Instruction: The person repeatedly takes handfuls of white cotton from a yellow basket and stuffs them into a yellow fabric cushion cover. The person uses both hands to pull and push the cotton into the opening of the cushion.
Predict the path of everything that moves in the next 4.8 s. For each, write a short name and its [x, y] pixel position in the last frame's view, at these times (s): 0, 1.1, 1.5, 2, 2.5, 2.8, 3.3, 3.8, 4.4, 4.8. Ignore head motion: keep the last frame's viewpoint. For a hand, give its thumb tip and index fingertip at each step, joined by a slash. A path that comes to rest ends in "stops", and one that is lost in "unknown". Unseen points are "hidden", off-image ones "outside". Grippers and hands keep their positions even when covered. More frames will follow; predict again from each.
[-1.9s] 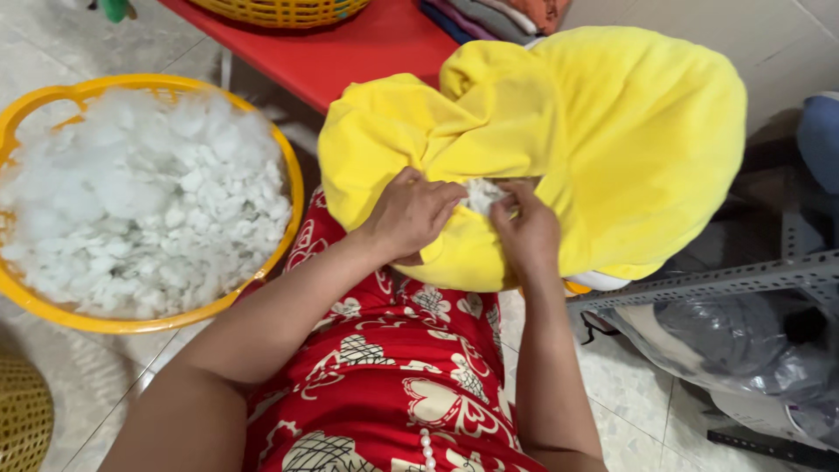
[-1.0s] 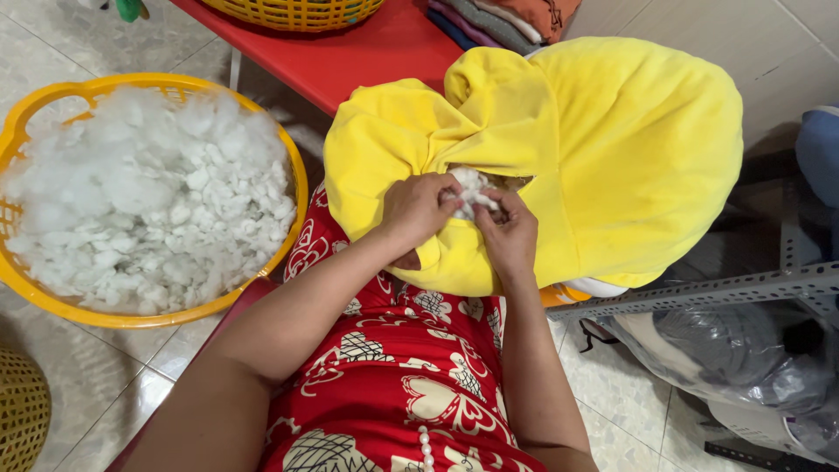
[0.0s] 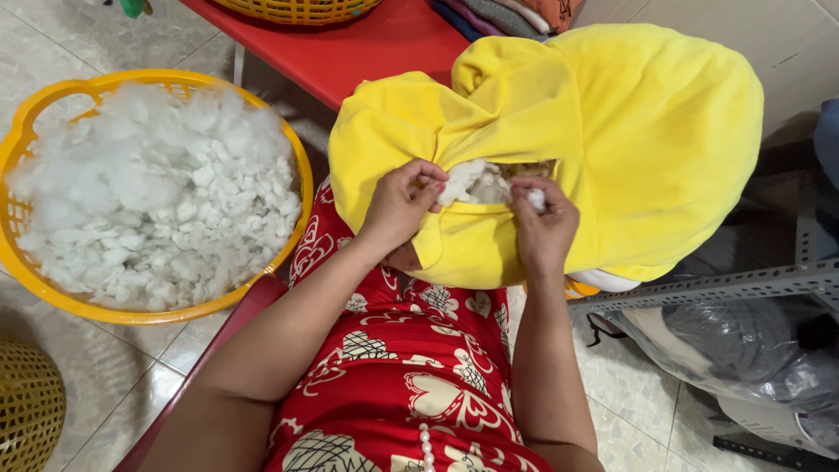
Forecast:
white cotton clump: [469, 184] [471, 199] [494, 194] [473, 197] [492, 188] [493, 183] [481, 193] [505, 190] [486, 193] [489, 195]
left hand: [442, 188]/[443, 182] [443, 213]/[443, 205] [404, 164]/[404, 151] [462, 206]/[466, 176] [475, 204]/[465, 186] [456, 186]/[449, 182] [463, 206]/[458, 193] [428, 184]/[427, 170] [469, 197]/[459, 195] [469, 205]/[461, 203]
right hand: [515, 191]/[515, 182] [478, 204]/[476, 196] [493, 196]/[495, 191] [477, 200]/[473, 185] [514, 188]/[511, 178] [538, 189]/[531, 172] [473, 201]/[478, 179] [512, 190]/[517, 183] [489, 191]/[495, 190] [491, 196]/[498, 190]

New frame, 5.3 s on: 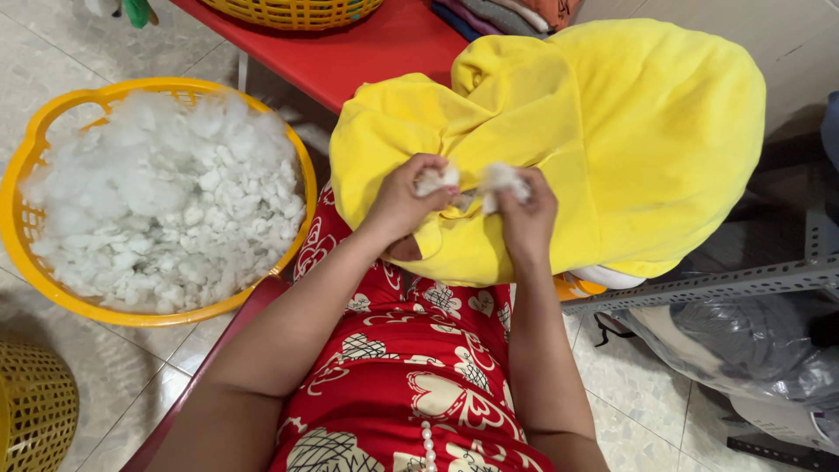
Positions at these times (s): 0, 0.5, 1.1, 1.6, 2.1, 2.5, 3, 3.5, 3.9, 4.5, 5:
yellow plush cushion cover: [557, 146] [557, 146] [559, 145] [539, 152] [542, 150] [544, 144] [551, 144] [544, 150] stops
white cotton clump: [477, 182] [457, 178] [454, 185] [467, 177] [472, 182] [469, 183] [469, 191] [469, 187] [459, 188] [461, 181] [507, 164]
left hand: [448, 191]/[440, 169] [432, 172]/[430, 144] [453, 195]/[451, 184] [264, 157]/[260, 154] [241, 184]/[199, 160] [443, 182]/[443, 152] [461, 188]/[460, 178] [456, 185]/[454, 179] [447, 185]/[446, 177] [442, 182]/[438, 177] [459, 191]/[463, 157]
right hand: [497, 182]/[504, 165] [489, 197]/[510, 152] [466, 205]/[472, 163] [477, 195]/[485, 157] [494, 190]/[501, 155] [482, 202]/[499, 159] [470, 204]/[477, 174] [478, 200]/[484, 172] [481, 180]/[481, 173] [490, 158]/[489, 164] [534, 150]/[520, 155]

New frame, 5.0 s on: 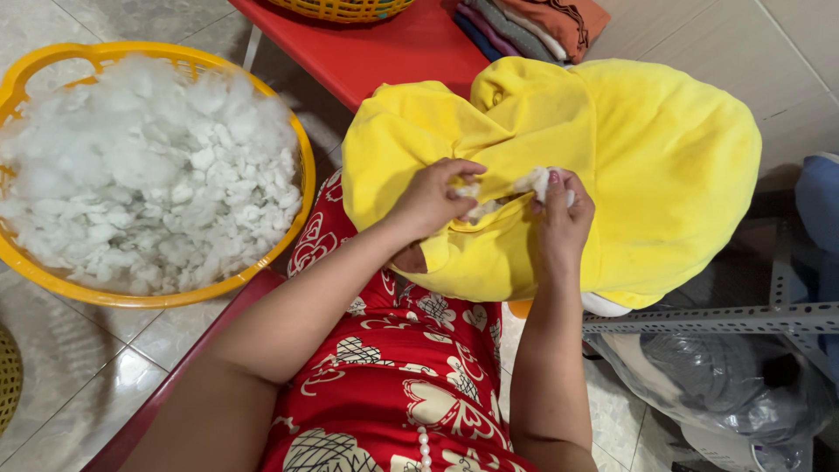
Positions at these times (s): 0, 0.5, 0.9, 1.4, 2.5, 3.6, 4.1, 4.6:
yellow plush cushion cover: [558, 178] [559, 173] [537, 187] [537, 187] [555, 171] stops
white cotton clump: [524, 185] [488, 179] [276, 187] [216, 199] hidden hidden hidden hidden
white cotton clump: hidden hidden hidden hidden [476, 208] [476, 202] [477, 208] [524, 205]
left hand: [474, 205]/[482, 172] [453, 183]/[456, 173] [252, 214]/[253, 206] [206, 221]/[193, 206] [453, 237]/[453, 193] [452, 197]/[449, 194] [457, 207]/[456, 198] [450, 215]/[455, 208]
right hand: [553, 175]/[538, 178] [518, 165]/[504, 168] [290, 162]/[292, 163] [221, 185]/[233, 168] [477, 221]/[490, 188] [511, 200]/[510, 194] [498, 202]/[499, 189] [570, 203]/[575, 188]

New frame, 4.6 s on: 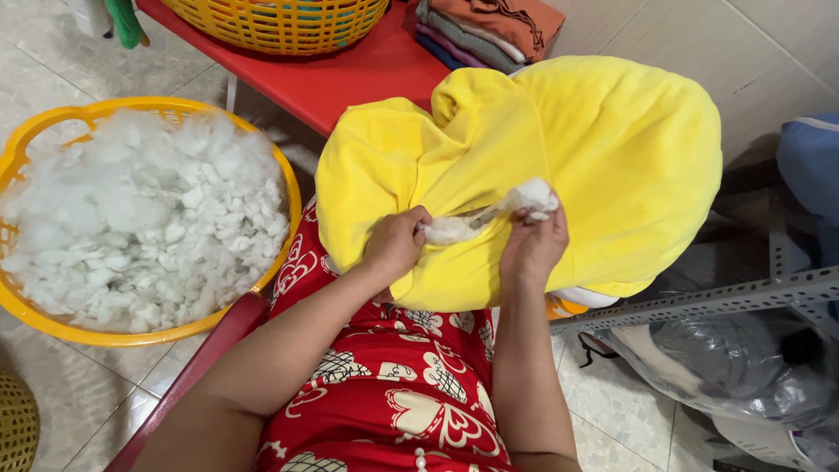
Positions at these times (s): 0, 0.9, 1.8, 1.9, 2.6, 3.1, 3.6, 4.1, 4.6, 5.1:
white cotton clump: [496, 210] [448, 215] [428, 210] [428, 215] [441, 223] [449, 211] [432, 213] [399, 200] [427, 210] [421, 212]
left hand: [424, 230]/[428, 222] [428, 224]/[426, 191] [421, 216]/[417, 198] [428, 223]/[421, 185] [419, 226]/[420, 220] [409, 203]/[412, 195] [437, 214]/[433, 202] [405, 189]/[410, 189] [430, 217]/[423, 205] [434, 224]/[425, 211]
right hand: [541, 201]/[543, 186] [457, 210]/[454, 194] [435, 223]/[438, 208] [435, 223]/[440, 202] [454, 224]/[460, 215] [459, 215]/[464, 196] [438, 215]/[447, 204] [457, 214]/[461, 213] [453, 213]/[458, 200] [429, 229]/[435, 194]

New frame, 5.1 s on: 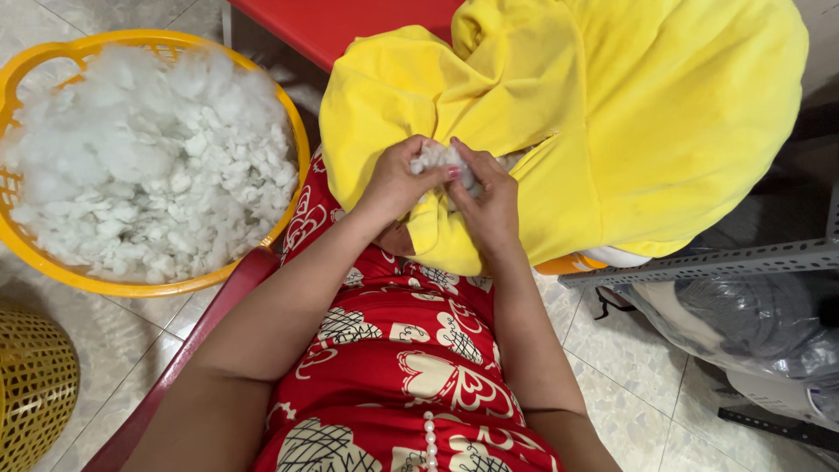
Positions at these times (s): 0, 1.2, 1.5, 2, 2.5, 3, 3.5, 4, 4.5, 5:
yellow plush cushion cover: [568, 126] [562, 126] [499, 150] [505, 138] [548, 122] [551, 116] [534, 124] [539, 117] [547, 121] [546, 120]
white cotton clump: [439, 160] [301, 83] [179, 170] hidden hidden hidden hidden hidden hidden hidden
white cotton clump: hidden [461, 186] [462, 183] [461, 175] [494, 163] [437, 166] [432, 181] [460, 162] [463, 164] [460, 170]
left hand: [452, 174]/[443, 158] [306, 92]/[305, 81] [197, 162]/[169, 156] [164, 175]/[117, 154] [468, 183]/[467, 141] [410, 165]/[417, 147] [413, 167]/[415, 156] [456, 179]/[447, 160] [456, 171]/[451, 166] [433, 153]/[434, 148]
right hand: [447, 179]/[455, 139] [474, 188]/[468, 168] [472, 187]/[466, 168] [476, 178]/[470, 155] [486, 174]/[510, 142] [461, 194]/[464, 164] [452, 195]/[454, 165] [474, 166]/[486, 153] [474, 169]/[489, 141] [462, 172]/[469, 162]

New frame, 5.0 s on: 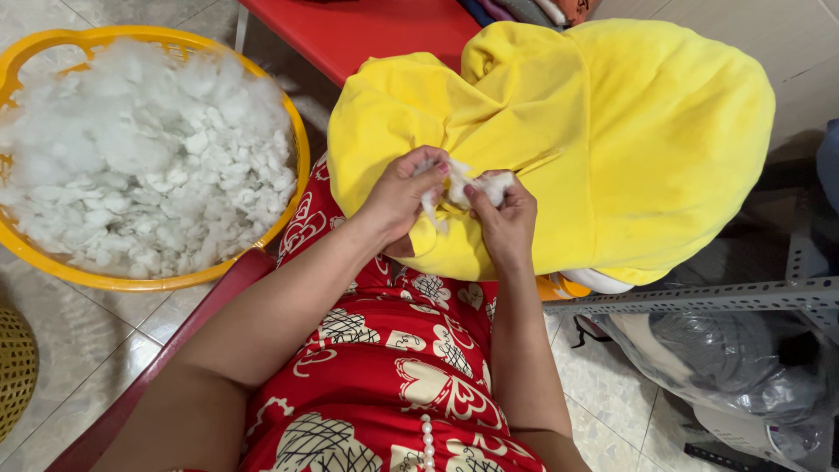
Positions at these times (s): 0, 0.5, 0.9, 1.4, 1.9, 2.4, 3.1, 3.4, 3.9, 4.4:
yellow plush cushion cover: [560, 147] [562, 150] [558, 149] [569, 149] [556, 156] [509, 162] [556, 161] stops
white cotton clump: [469, 186] [498, 184] [475, 188] [472, 189] [510, 196] [499, 183] [449, 168] [411, 165] [398, 167] [407, 165]
left hand: [446, 168]/[447, 163] [418, 153]/[421, 136] [457, 187]/[453, 183] [455, 188]/[456, 178] [325, 113]/[324, 101] [204, 162]/[172, 159] [451, 187]/[445, 157] [406, 190]/[404, 156] [335, 143]/[344, 138] [398, 174]/[408, 149]
right hand: [471, 188]/[478, 180] [489, 184]/[499, 173] [475, 189]/[481, 175] [475, 192]/[478, 180] [506, 189]/[506, 183] [492, 185]/[497, 170] [453, 187]/[465, 154] [419, 183]/[426, 131] [426, 178]/[429, 174] [416, 176]/[425, 159]

